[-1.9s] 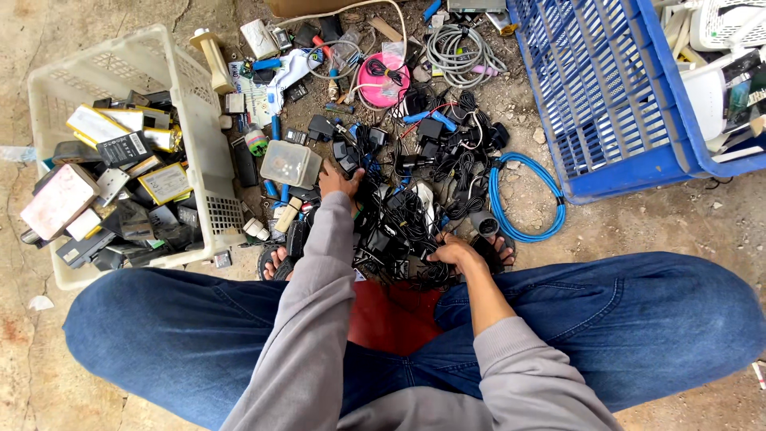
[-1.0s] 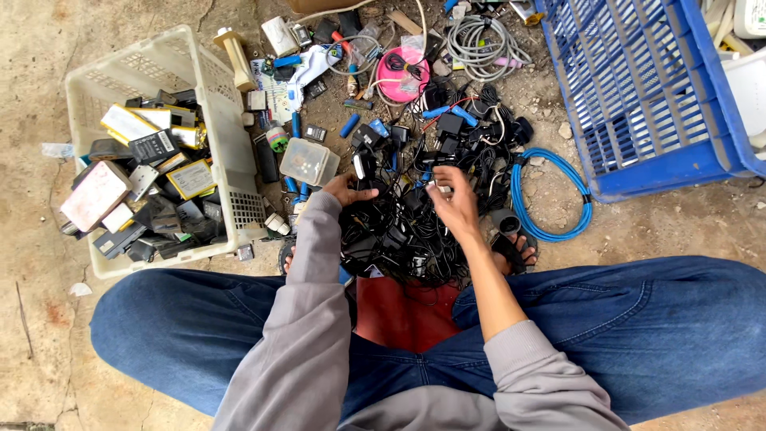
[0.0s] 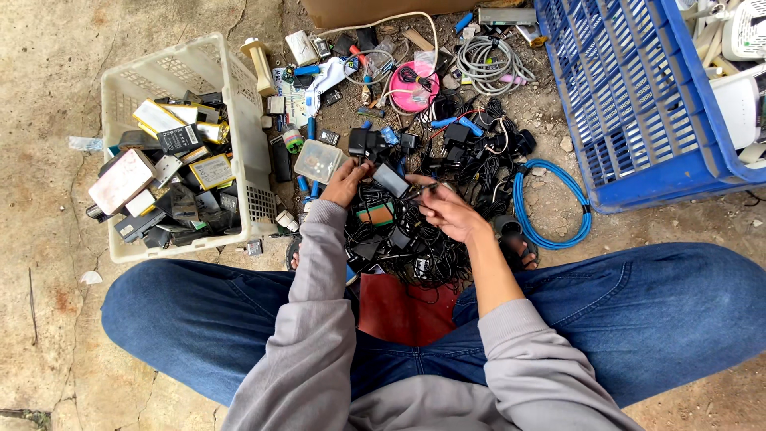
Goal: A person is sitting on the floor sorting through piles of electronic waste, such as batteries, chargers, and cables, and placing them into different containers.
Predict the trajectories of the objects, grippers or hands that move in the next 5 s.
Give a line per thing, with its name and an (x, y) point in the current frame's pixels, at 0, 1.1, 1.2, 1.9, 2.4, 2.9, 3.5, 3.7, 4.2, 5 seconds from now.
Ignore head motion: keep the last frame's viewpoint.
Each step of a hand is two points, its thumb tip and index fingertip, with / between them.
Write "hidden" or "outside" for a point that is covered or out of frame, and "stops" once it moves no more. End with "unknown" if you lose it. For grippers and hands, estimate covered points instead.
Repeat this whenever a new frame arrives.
black power adapter with loose cable: (390, 180) hidden hidden (566, 86) (451, 174) (492, 182) (528, 166) (547, 158) (572, 181) (588, 126)
black charger with coiled cable and yellow tie: hidden hidden hidden hidden hidden hidden hidden (397, 189) (413, 183) (358, 153)
left hand: (366, 165)/(371, 165) (458, 214)/(465, 218) (465, 217)/(474, 225) (422, 79)/(424, 95) (458, 83)/(452, 122) (370, 193)/(368, 223) (394, 240)/(400, 210) (409, 192)/(399, 196) (414, 191)/(410, 196) (375, 162)/(348, 163)

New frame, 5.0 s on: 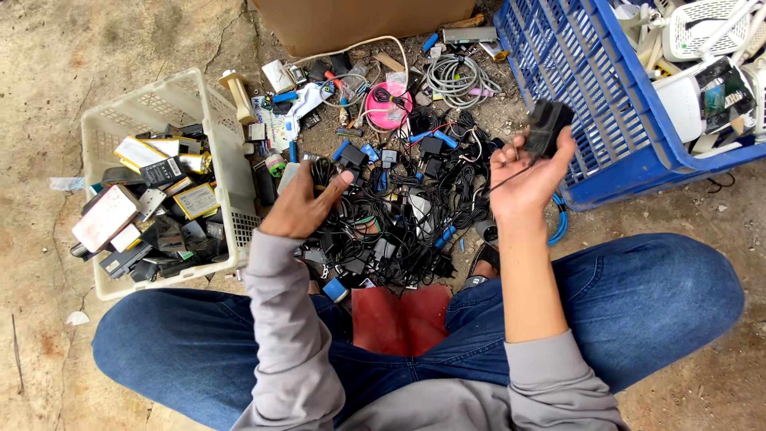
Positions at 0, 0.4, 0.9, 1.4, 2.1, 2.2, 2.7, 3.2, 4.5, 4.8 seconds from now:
black power adapter with loose cable: (546, 128) (611, 21) (412, 192) hidden hidden hidden hidden hidden hidden hidden
black charger with coiled cable and yellow tie: (335, 168) (328, 127) (333, 140) (349, 91) (328, 15) (338, 25) (335, 45) (334, 47) (375, 112) (376, 109)
left hand: (351, 176)/(326, 179) (337, 76)/(334, 70) (221, 24)/(278, 34) outside/(246, 21) outside outside (316, 51)/(303, 43) (329, 58)/(309, 51) (329, 129)/(333, 103) (320, 130)/(329, 123)
right hand: (568, 128)/(528, 133) outside/(595, 3) (416, 190)/(412, 198) (394, 151)/(410, 95) (420, 24)/outside (427, 26)/(389, 7) (407, 47)/(387, 21) (406, 52)/(388, 28) (457, 127)/(431, 96) (457, 127)/(437, 100)

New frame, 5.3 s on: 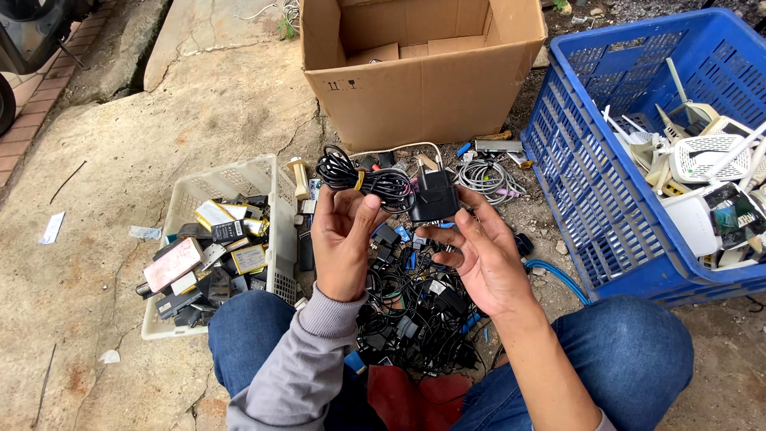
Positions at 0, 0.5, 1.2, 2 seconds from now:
black charger with coiled cable and yellow tie: (401, 190) (419, 218) (402, 223) (419, 103)
left hand: (371, 203)/(354, 179) (401, 239)/(383, 187) (382, 247)/(375, 210) (402, 93)/(387, 95)
right hand: (459, 215)/(450, 191) (455, 222)/(475, 198) (440, 225)/(458, 203) (441, 114)/(448, 109)

